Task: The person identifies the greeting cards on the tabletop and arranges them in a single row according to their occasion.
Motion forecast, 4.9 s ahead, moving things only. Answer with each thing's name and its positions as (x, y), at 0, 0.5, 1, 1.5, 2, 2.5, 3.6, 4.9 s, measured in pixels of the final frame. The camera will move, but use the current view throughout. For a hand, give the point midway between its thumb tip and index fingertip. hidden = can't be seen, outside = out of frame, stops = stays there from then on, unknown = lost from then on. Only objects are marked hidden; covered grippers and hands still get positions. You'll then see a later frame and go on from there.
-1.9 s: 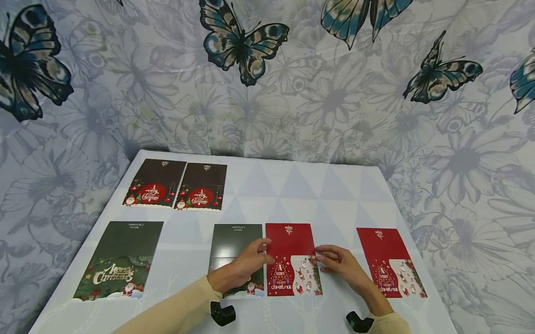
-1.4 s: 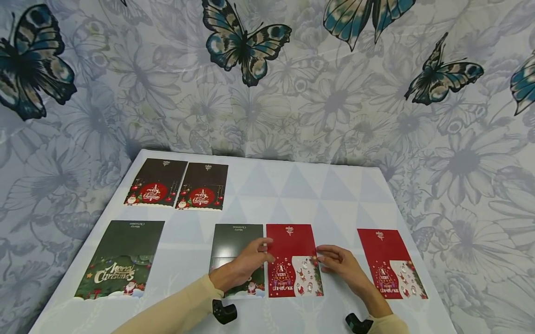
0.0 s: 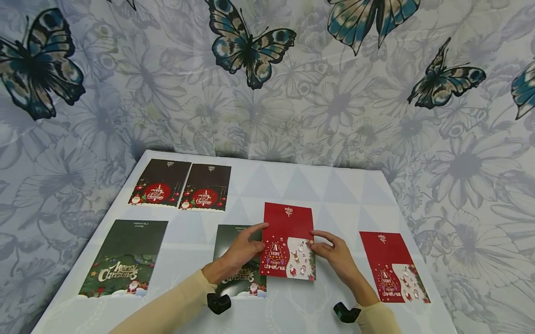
red Christmas card: (288, 238) (276, 229) (264, 215) (257, 205) (251, 196) (249, 194) (248, 190) (248, 188)
left hand: (265, 236) (255, 227) (245, 212) (237, 202) (231, 198) stops
right hand: (311, 240) (299, 229) (287, 217) (276, 213) (271, 205) (268, 201) stops

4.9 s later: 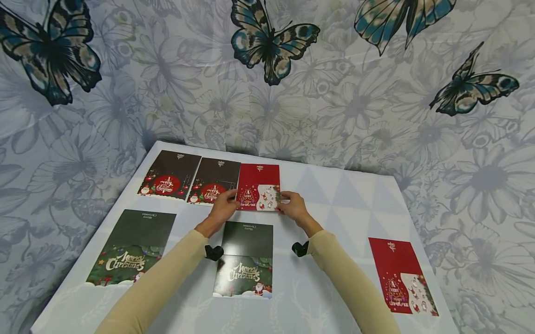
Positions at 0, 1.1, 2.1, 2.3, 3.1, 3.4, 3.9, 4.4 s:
left hand: (237, 197) (249, 199) (302, 224) (312, 231) (350, 257) (362, 267) (371, 273) (374, 277)
right hand: (278, 200) (294, 205) (343, 227) (352, 233) (397, 253) (411, 263) (420, 272) (424, 273)

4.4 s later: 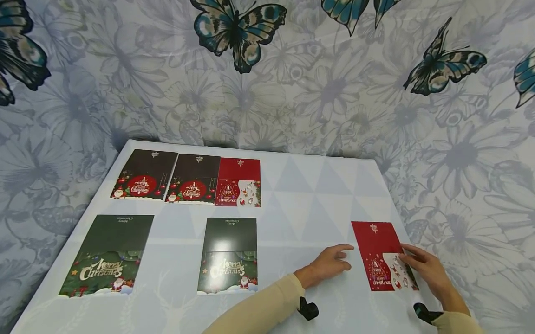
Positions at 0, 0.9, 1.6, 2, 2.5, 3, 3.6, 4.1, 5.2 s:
red Christmas card: (383, 254) (370, 254) (369, 252) (362, 246) (352, 238) (336, 223) (319, 208) (308, 199) (288, 184)
left hand: (355, 260) (354, 260) (349, 258) (341, 254) (334, 243) (315, 228) (299, 213) (289, 206) (267, 196)
right hand: (403, 252) (393, 250) (391, 249) (385, 243) (377, 237) (358, 224) (340, 213) (329, 205) (307, 192)

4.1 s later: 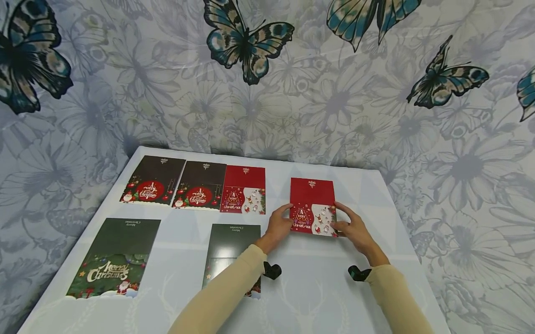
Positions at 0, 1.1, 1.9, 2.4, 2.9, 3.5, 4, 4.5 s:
red Christmas card: (313, 206) (292, 191) (287, 189) stops
left hand: (293, 214) (272, 203) (272, 201) (272, 201) (271, 199) (266, 198) (233, 200) (206, 219)
right hand: (333, 213) (311, 200) (306, 197) (306, 196) (307, 197) (310, 199) (306, 208) (290, 228)

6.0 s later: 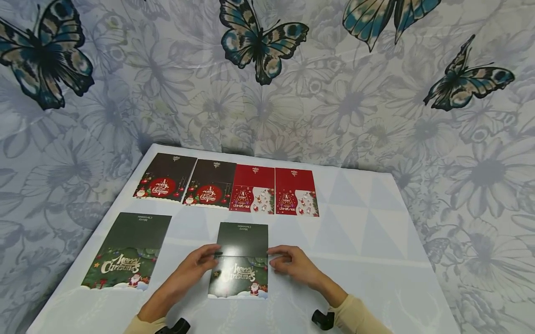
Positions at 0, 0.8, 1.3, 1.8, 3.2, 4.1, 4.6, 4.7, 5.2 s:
green Christmas card: (241, 258) (246, 258) (253, 251) (263, 239) (298, 218) (306, 211) (319, 202) (321, 202) (328, 198)
left hand: (217, 256) (220, 254) (227, 249) (238, 238) (275, 215) (277, 213) (271, 213) (270, 213) (256, 214)
right hand: (269, 261) (271, 257) (278, 251) (287, 239) (318, 220) (327, 212) (339, 203) (340, 202) (347, 199)

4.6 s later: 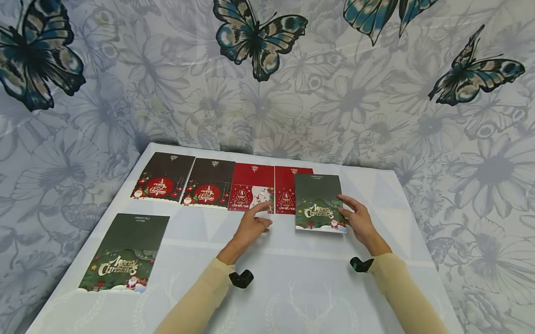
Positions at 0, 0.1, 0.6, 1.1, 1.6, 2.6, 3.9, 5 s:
green Christmas card: (319, 201) (321, 201) (329, 197) (335, 194) (339, 190) (335, 192) stops
left hand: (270, 214) (269, 214) (255, 214) (244, 216) (241, 217) (228, 216) (156, 222) (100, 234)
right hand: (340, 202) (341, 201) (348, 197) (355, 193) (359, 191) (351, 195) (282, 209) (218, 235)

